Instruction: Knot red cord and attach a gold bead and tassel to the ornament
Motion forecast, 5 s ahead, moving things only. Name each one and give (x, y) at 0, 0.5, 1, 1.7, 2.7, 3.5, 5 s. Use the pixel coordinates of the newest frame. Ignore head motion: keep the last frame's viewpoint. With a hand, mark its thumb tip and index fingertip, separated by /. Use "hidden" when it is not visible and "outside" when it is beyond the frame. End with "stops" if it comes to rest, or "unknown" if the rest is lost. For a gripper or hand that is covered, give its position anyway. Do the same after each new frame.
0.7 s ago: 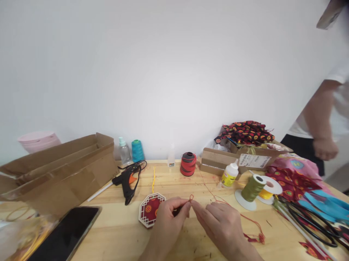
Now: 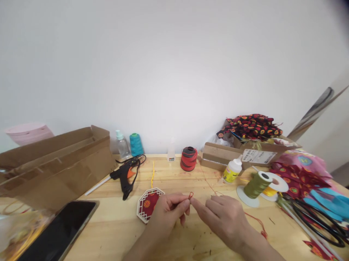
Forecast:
green tassel with red knotted loop: (188, 201) (190, 200) (190, 201) (193, 206) (193, 205) (197, 209) (194, 205)
left hand: (194, 200)/(194, 216) (192, 199)/(191, 217) (191, 198)/(194, 215) (192, 207)/(194, 226) (192, 205)/(196, 218) (197, 208)/(200, 220) (192, 205)/(196, 215)
right hand: (201, 208)/(191, 200) (204, 211)/(193, 202) (202, 206)/(193, 201) (198, 200)/(195, 205) (197, 201)/(196, 210) (197, 200)/(197, 211) (203, 212)/(200, 221)

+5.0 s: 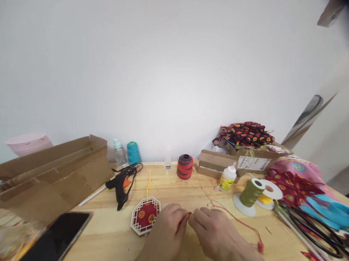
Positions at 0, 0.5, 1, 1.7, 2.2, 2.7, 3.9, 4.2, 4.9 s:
green tassel with red knotted loop: (189, 215) (193, 216) (186, 210) (189, 212) (189, 212) (189, 215) (193, 220) (193, 216) (186, 208)
left hand: (187, 214)/(191, 224) (189, 218)/(197, 221) (182, 209)/(187, 215) (183, 214)/(190, 213) (185, 213)/(192, 215) (189, 220)/(194, 210) (194, 216)/(197, 232) (192, 213)/(195, 228) (188, 207)/(188, 223)
right hand: (198, 222)/(195, 231) (193, 208)/(192, 218) (191, 213)/(189, 222) (189, 211)/(189, 221) (195, 210)/(192, 203) (200, 215)/(193, 210) (202, 224)/(191, 220) (199, 219)/(195, 204) (197, 220)/(193, 229)

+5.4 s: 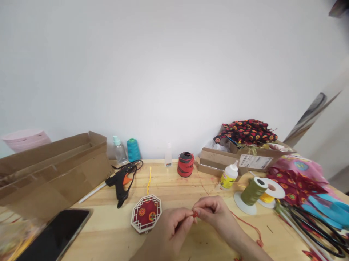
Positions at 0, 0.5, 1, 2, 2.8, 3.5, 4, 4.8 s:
green tassel with red knotted loop: (194, 215) (188, 209) (194, 213) (188, 208) (191, 212) (187, 204) (192, 206) (190, 208)
left hand: (192, 217)/(197, 226) (186, 213)/(191, 220) (190, 218)/(197, 218) (187, 209)/(193, 214) (189, 214)/(196, 221) (188, 206)/(192, 214) (191, 212)/(198, 207) (191, 207)/(199, 205)
right hand: (192, 209)/(191, 218) (199, 221)/(192, 226) (192, 208)/(192, 217) (192, 211)/(191, 220) (192, 209)/(189, 217) (193, 210)/(188, 211) (196, 209)/(190, 209) (196, 210)/(190, 215)

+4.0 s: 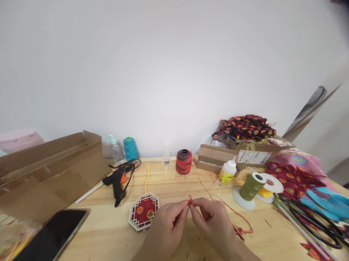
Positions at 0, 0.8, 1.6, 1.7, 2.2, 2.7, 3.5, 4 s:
long red cord: (239, 215) (239, 215) (241, 215) (241, 216) (244, 219) (245, 221) (244, 220) (242, 220)
left hand: (188, 209)/(196, 204) (188, 204)/(196, 202) (189, 204)/(195, 199) (189, 204)/(195, 200) (189, 209)/(197, 209) (189, 204)/(196, 215) (185, 199)/(191, 206) (189, 203)/(193, 214)
right hand: (193, 206)/(187, 206) (193, 207)/(188, 212) (195, 207)/(191, 210) (195, 207)/(191, 209) (196, 209)/(190, 210) (197, 207)/(192, 212) (197, 206)/(194, 209) (199, 205)/(196, 209)

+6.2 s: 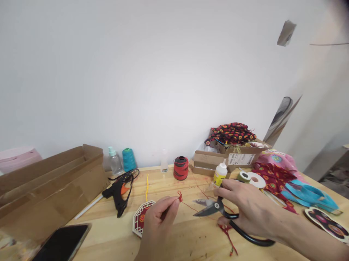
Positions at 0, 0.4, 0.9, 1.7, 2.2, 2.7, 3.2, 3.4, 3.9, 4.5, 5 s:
green tassel with red knotted loop: (179, 198) (182, 200) (177, 197) (184, 200) stops
long red cord: (225, 226) (231, 245) (231, 209) stops
black-handled scissors: (225, 214) (211, 210) (214, 221) (196, 214) stops
left hand: (180, 201)/(183, 208) (182, 205)/(186, 210) (177, 196)/(182, 201) (185, 201)/(189, 209) (187, 204)/(193, 205) (184, 200)/(192, 206) (186, 200)/(192, 208) (186, 201)/(191, 207) (186, 203)/(192, 203) (185, 201)/(192, 205) (186, 201)/(193, 206)
right hand: (223, 220)/(219, 203) (212, 209)/(209, 202) (216, 227)/(212, 214) (190, 199)/(188, 201) (191, 201)/(189, 207) (193, 201)/(189, 202) (191, 200)/(188, 204) (191, 200)/(189, 206) (191, 198)/(190, 206) (191, 199)/(189, 202) (190, 199)/(188, 203)

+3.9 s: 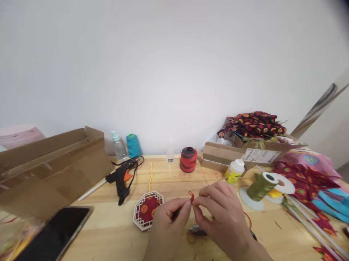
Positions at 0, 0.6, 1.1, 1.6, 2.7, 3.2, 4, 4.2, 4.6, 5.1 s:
left hand: (193, 202)/(199, 202) (192, 200)/(199, 205) (193, 201)/(201, 206) (195, 204)/(200, 218) (192, 199)/(195, 215) (193, 202)/(198, 214) (194, 201)/(201, 208) (192, 200)/(197, 211) (191, 200)/(196, 214) (194, 201)/(199, 217)
right hand: (198, 198)/(197, 208) (199, 199)/(196, 203) (198, 200)/(195, 204) (201, 201)/(199, 208) (197, 202)/(195, 206) (200, 199)/(197, 206) (200, 202)/(196, 209) (204, 199)/(200, 200) (201, 200)/(197, 204) (200, 201)/(197, 207)

